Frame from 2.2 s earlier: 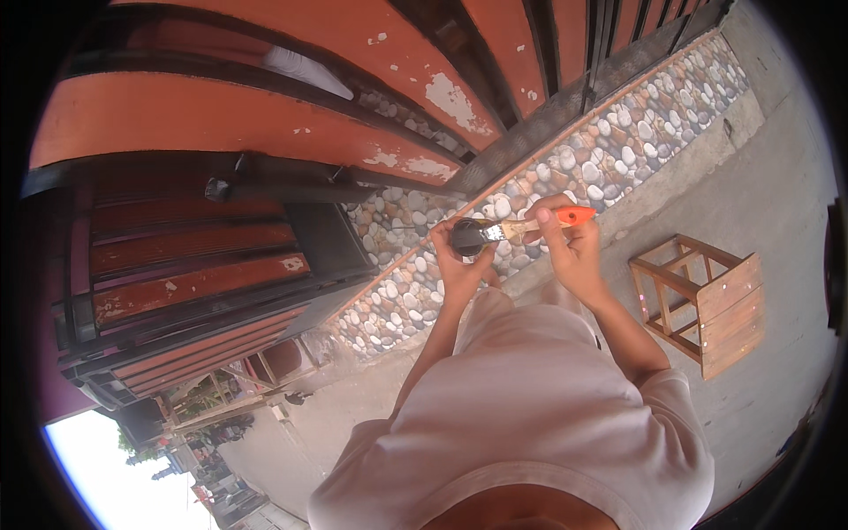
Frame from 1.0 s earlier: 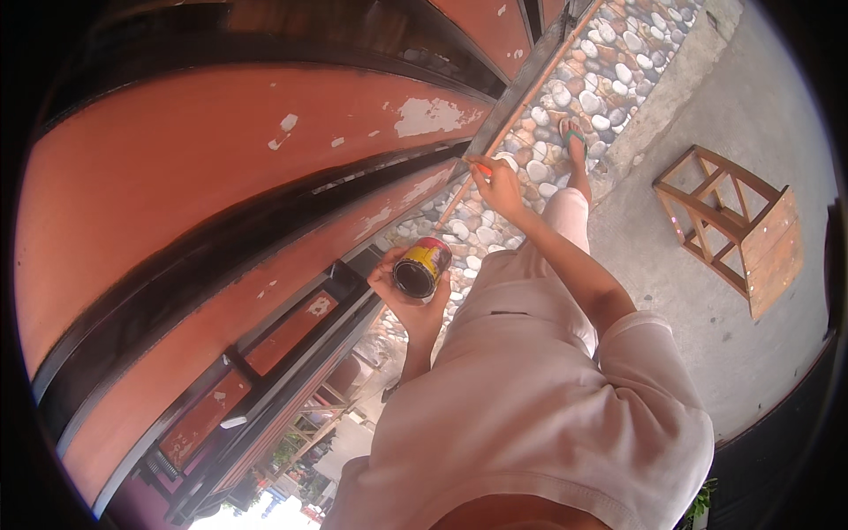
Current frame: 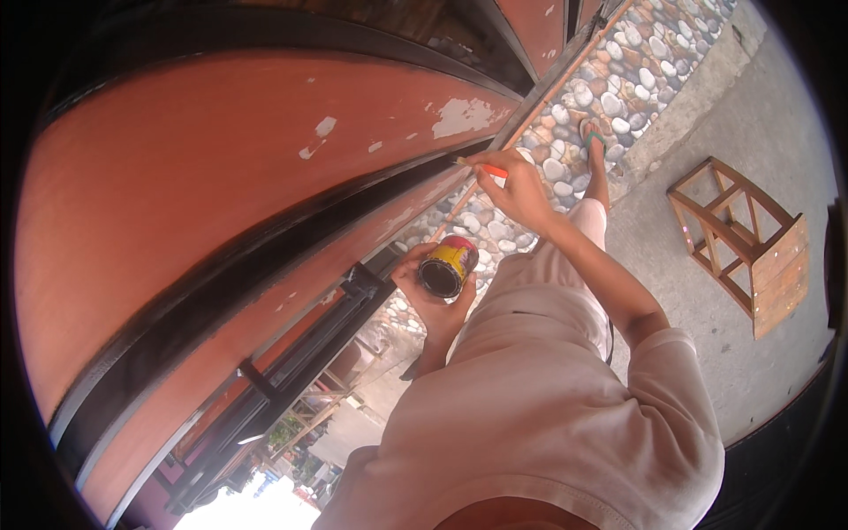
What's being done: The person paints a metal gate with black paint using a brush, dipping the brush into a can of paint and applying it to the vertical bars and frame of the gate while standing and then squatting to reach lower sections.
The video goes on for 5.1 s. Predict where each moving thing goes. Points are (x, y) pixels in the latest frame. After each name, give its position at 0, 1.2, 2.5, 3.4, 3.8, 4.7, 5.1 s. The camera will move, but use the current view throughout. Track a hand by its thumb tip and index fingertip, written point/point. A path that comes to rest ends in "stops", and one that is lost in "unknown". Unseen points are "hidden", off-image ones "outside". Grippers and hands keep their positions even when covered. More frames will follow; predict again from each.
paintbrush with orange-tipped handle: (477, 166) (425, 255) (437, 215) (447, 197) (484, 175) (470, 193) (481, 166)
right hand: (478, 174)/(472, 161) (447, 261)/(428, 236) (477, 201)/(441, 200) (486, 179)/(454, 185) (495, 168)/(482, 169) (483, 179)/(470, 179) (500, 153)/(483, 158)

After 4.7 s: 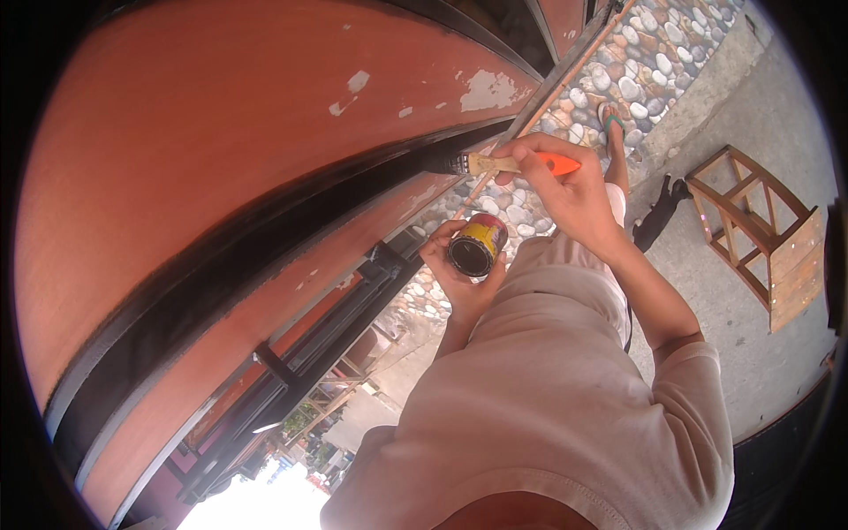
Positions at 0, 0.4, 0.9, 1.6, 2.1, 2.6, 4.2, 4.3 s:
paintbrush with orange-tipped handle: (501, 164) (512, 139) (499, 143) (494, 153) (488, 150) (482, 164) (513, 151) (511, 152)
right hand: (515, 150)/(500, 151) (532, 125)/(513, 131) (522, 123)/(499, 133) (523, 133)/(508, 144) (516, 129)/(499, 142) (506, 149)/(486, 152) (518, 159)/(507, 149) (515, 161)/(503, 150)

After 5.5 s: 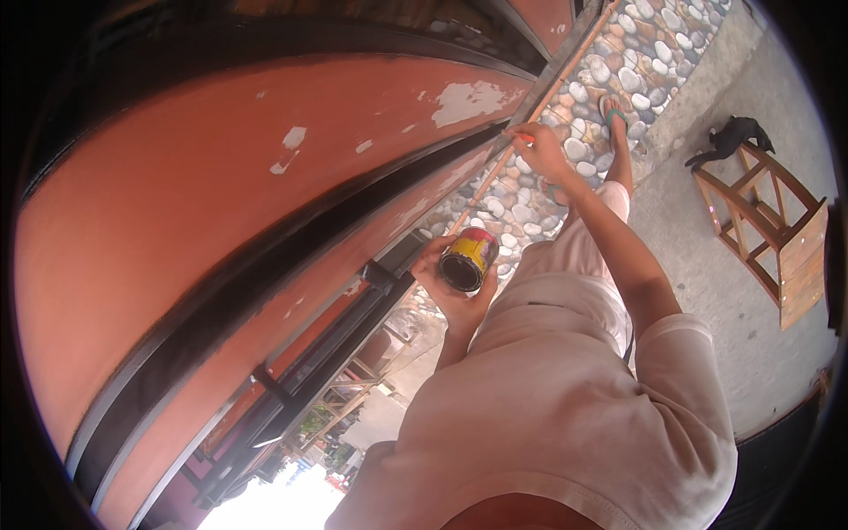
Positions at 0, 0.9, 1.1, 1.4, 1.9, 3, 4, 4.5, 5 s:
paintbrush with orange-tipped handle: (517, 135) (517, 134) (526, 135) (527, 136) (615, 178) (540, 296) (664, 256) (716, 201) (700, 182)
small can of black paint: (468, 261) (468, 262) (467, 266) (471, 259) (480, 235) (537, 241) (621, 213) (603, 197) (594, 197)
left hand: (494, 267)/(436, 248) (494, 268)/(439, 254) (493, 270)/(440, 256) (496, 266)/(439, 250) (511, 242)/(458, 218) (591, 244)/(491, 218) (654, 204)/(570, 188) (638, 196)/(542, 185) (631, 192)/(527, 188)
right hand: (514, 137)/(509, 132) (514, 135)/(510, 129) (520, 135)/(518, 131) (522, 134)/(519, 132) (639, 144)/(618, 159) (525, 303)/(538, 290) (649, 279)/(656, 242) (715, 184)/(715, 175) (701, 160)/(698, 152)

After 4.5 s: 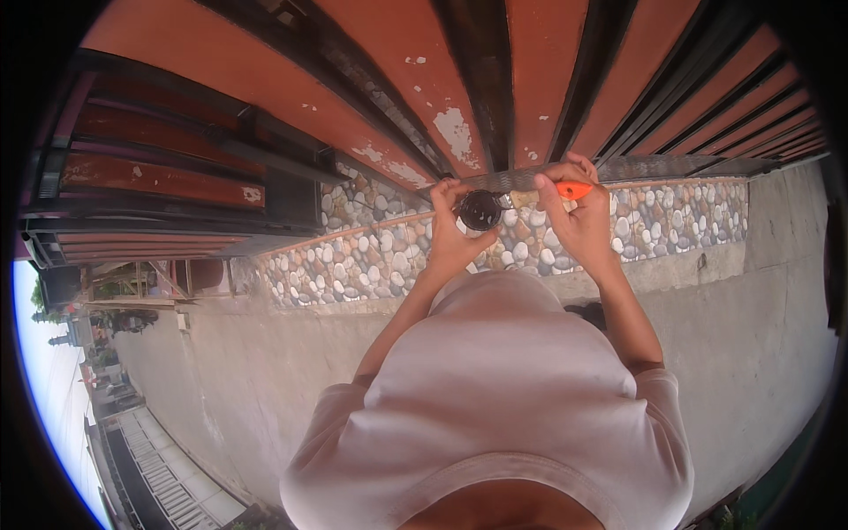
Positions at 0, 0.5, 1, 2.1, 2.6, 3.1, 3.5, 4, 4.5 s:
paintbrush with orange-tipped handle: (533, 197) (529, 190) (496, 206) (494, 178) (482, 190) (398, 94) hidden hidden hidden
small can of black paint: (478, 212) (474, 206) (456, 203) (452, 203) (431, 197) (384, 180) (372, 185) (374, 192) (382, 192)
left hand: (498, 228)/(454, 180) (495, 220)/(447, 176) (476, 214)/(430, 176) (471, 213)/(423, 175) (454, 209)/(407, 175) (410, 189)/(361, 161) (397, 193)/(351, 166) (397, 199)/(353, 174) (406, 202)/(362, 174)
right hand: (533, 182)/(538, 190) (532, 173)/(536, 182) (506, 218)/(504, 207) (506, 174)/(509, 175) (495, 199)/(494, 191) (422, 103)/(414, 91) unknown

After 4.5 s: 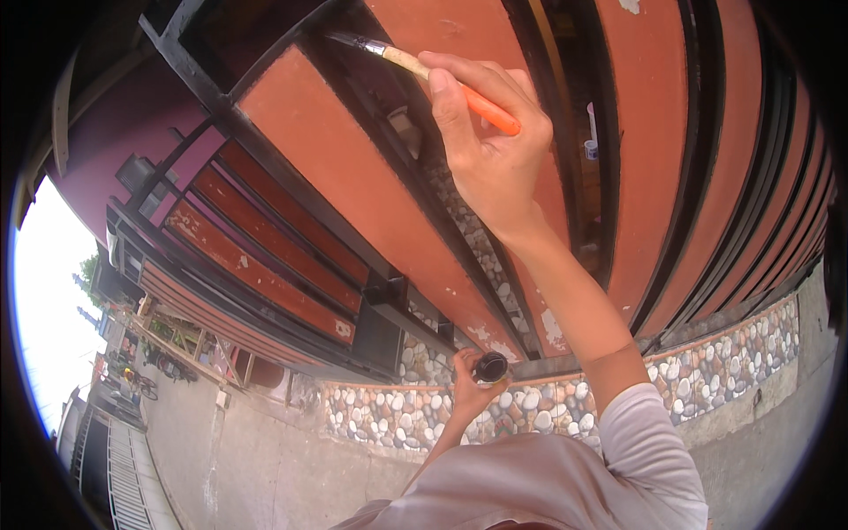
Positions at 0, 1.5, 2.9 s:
paintbrush with orange-tipped handle: (421, 70) (422, 121) (494, 265)
right hand: (428, 81)/(428, 65) (432, 135)/(430, 123) (490, 274)/(496, 263)

